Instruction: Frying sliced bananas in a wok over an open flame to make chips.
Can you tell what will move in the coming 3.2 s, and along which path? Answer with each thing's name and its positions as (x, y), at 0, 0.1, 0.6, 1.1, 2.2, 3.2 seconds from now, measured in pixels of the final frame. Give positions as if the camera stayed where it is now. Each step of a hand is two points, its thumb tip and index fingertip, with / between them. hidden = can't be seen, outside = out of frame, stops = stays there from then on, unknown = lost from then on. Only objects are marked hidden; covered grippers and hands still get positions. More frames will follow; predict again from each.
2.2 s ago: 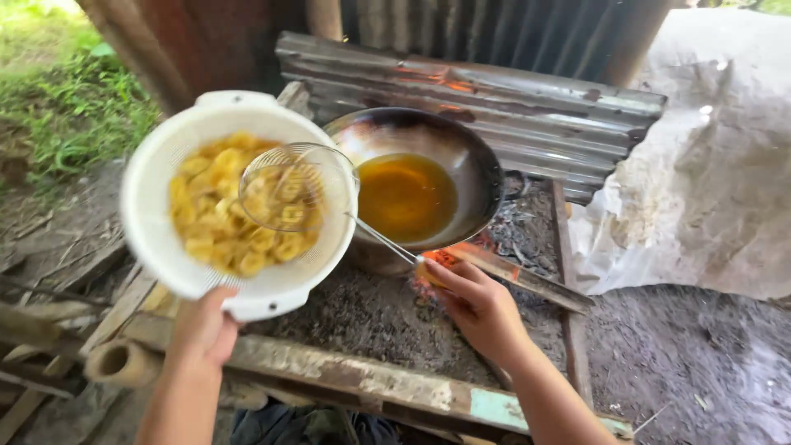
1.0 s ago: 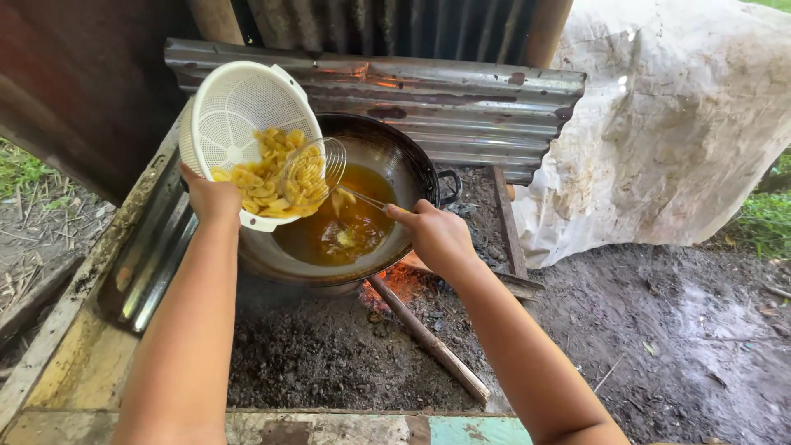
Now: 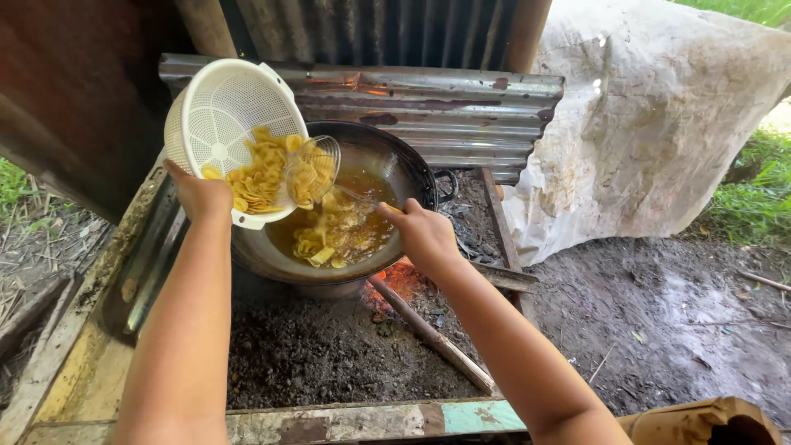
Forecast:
white plastic colander: (237, 142) (234, 137) (252, 119) (224, 124) (167, 143) (113, 144)
wire skimmer with yellow handle: (326, 183) (342, 180) (308, 177) (347, 163) (333, 207) (358, 212)
batch of yellow banana slices: (274, 177) (269, 174) (280, 159) (304, 192) (325, 207) (331, 217)
left hand: (212, 185)/(160, 161) (211, 183)/(159, 159) (218, 173)/(172, 140) (198, 184)/(152, 158) (169, 214)/(168, 211) (124, 232)/(109, 210)
right hand: (402, 227)/(381, 207) (405, 226)/(392, 208) (387, 225)/(357, 203) (410, 216)/(397, 195) (381, 222)/(369, 214) (398, 241)/(390, 231)

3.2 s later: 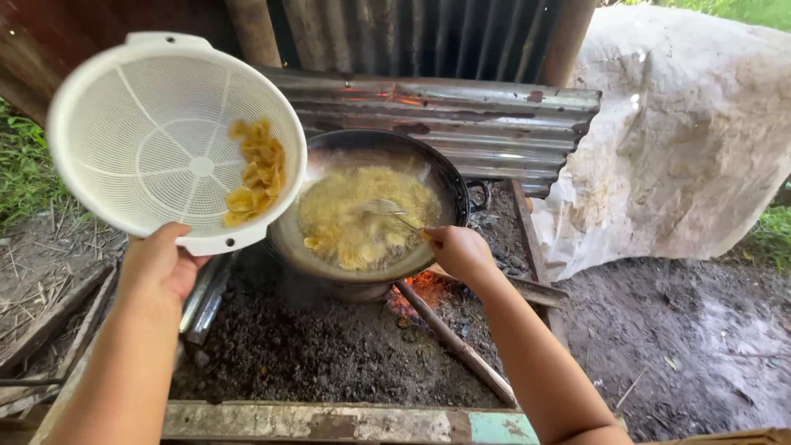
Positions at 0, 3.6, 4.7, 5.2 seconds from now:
wire skimmer with yellow handle: (393, 214) (386, 217) (331, 260) (331, 268)
flat split bamboo firewood: (517, 287) (517, 287) (491, 271) (487, 290)
right hand: (431, 243)/(423, 233) (424, 267)/(424, 252) (513, 299)/(516, 260) (504, 300)/(505, 286)

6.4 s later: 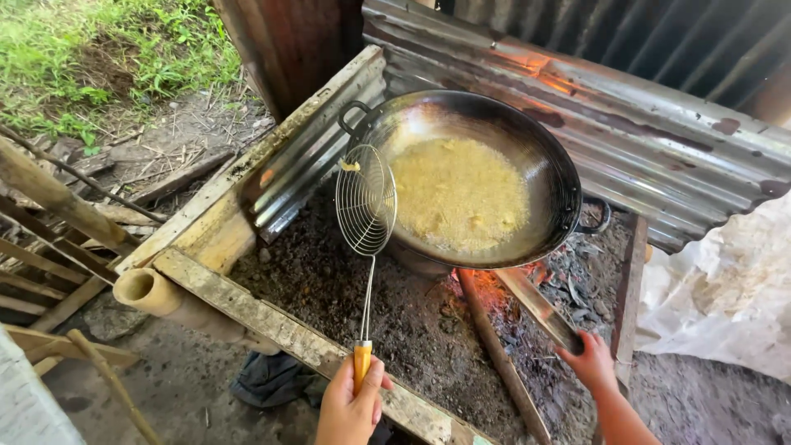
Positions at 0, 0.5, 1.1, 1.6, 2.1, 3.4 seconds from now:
wire skimmer with yellow handle: (372, 251) (377, 254) (402, 250) (427, 237) (514, 179) (446, 203)
round wooden firewood stick: (501, 354) (495, 355) (485, 314) (479, 329) stops
batch of yellow banana slices: (457, 194) (457, 194) (457, 194) (457, 194) (457, 194) (431, 190)
left hand: (377, 365)/(382, 367) (377, 367)/(381, 371) (398, 364)/(402, 366) (419, 333)/(436, 344) (427, 336)/(440, 325) (371, 419)/(379, 406)
right hand: (554, 348)/(577, 330) (489, 362)/(514, 357) (488, 344)/(501, 339) (442, 330)/(428, 327) (506, 269)/(500, 275) (482, 253)/(481, 238)

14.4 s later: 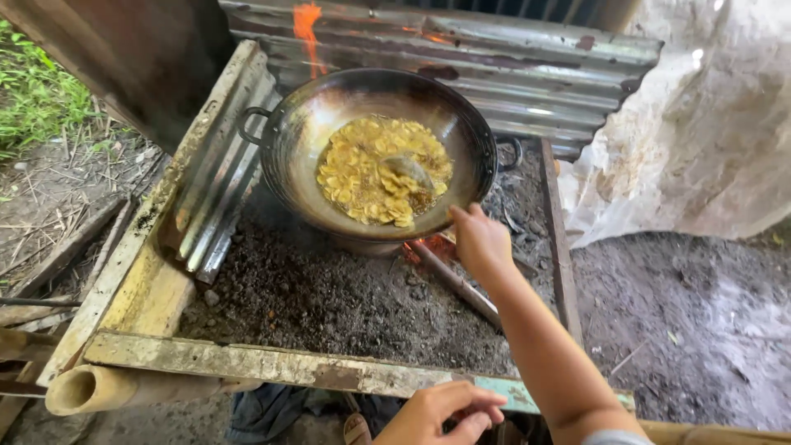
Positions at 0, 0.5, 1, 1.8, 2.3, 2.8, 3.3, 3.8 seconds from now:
wire skimmer with yellow handle: (420, 184) (429, 199) (417, 179) (325, 232) (366, 212) (384, 214) (371, 224) (363, 230)
flat split bamboo firewood: (519, 262) (519, 262) (519, 262) (519, 262) (498, 255) (549, 254) (506, 234) (508, 250)
round wooden firewood stick: (457, 284) (457, 284) (457, 284) (457, 284) (457, 284) (457, 284) (457, 284) (479, 281)
batch of yellow banana slices: (383, 171) (381, 187) (378, 174) (392, 182) stops
left hand: (485, 423)/(499, 408) (498, 350)/(509, 341) (498, 350)/(509, 354) (401, 309)/(407, 302) (392, 321)/(399, 309) (404, 327)/(413, 314) (394, 331)/(403, 319) (398, 336)/(405, 324)
right hand: (466, 226)/(456, 211) (464, 248)/(457, 227) (459, 243)/(452, 222) (501, 254)/(501, 240) (530, 293)/(531, 267) (563, 308)/(582, 291) (495, 301)/(511, 296) (479, 310)/(487, 302)

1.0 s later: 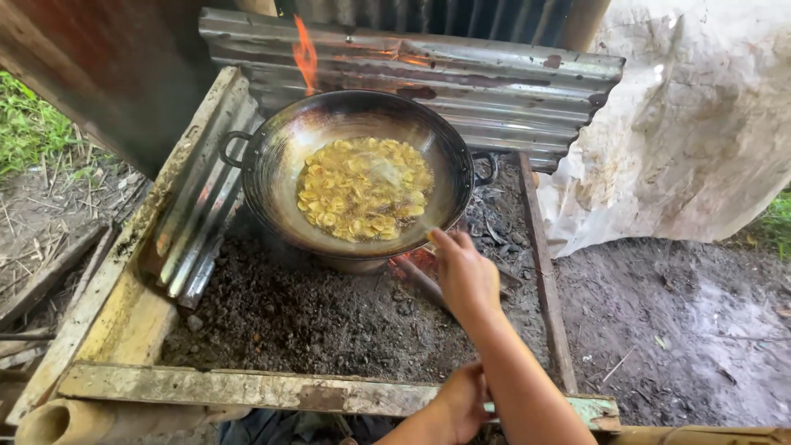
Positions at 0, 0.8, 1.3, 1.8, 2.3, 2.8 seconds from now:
wire skimmer with yellow handle: (402, 192) (312, 246) (352, 226) (370, 227) (357, 237) (350, 243)
flat split bamboo firewood: (426, 260) (426, 260) (492, 262) (538, 262) (495, 243) (497, 259)
round wooden firewood stick: (425, 284) (425, 284) (425, 284) (425, 284) (425, 284) (466, 290)
left hand: (487, 359)/(498, 362) (388, 320)/(395, 313) (380, 333)/(387, 321) (392, 338)/(401, 325) (382, 343)/(392, 331) (386, 348)/(394, 335)
right hand: (444, 253)/(437, 233) (488, 263)/(488, 249) (520, 301)/(520, 275) (553, 315)/(570, 298) (486, 310)/(501, 305) (470, 319)/(478, 312)

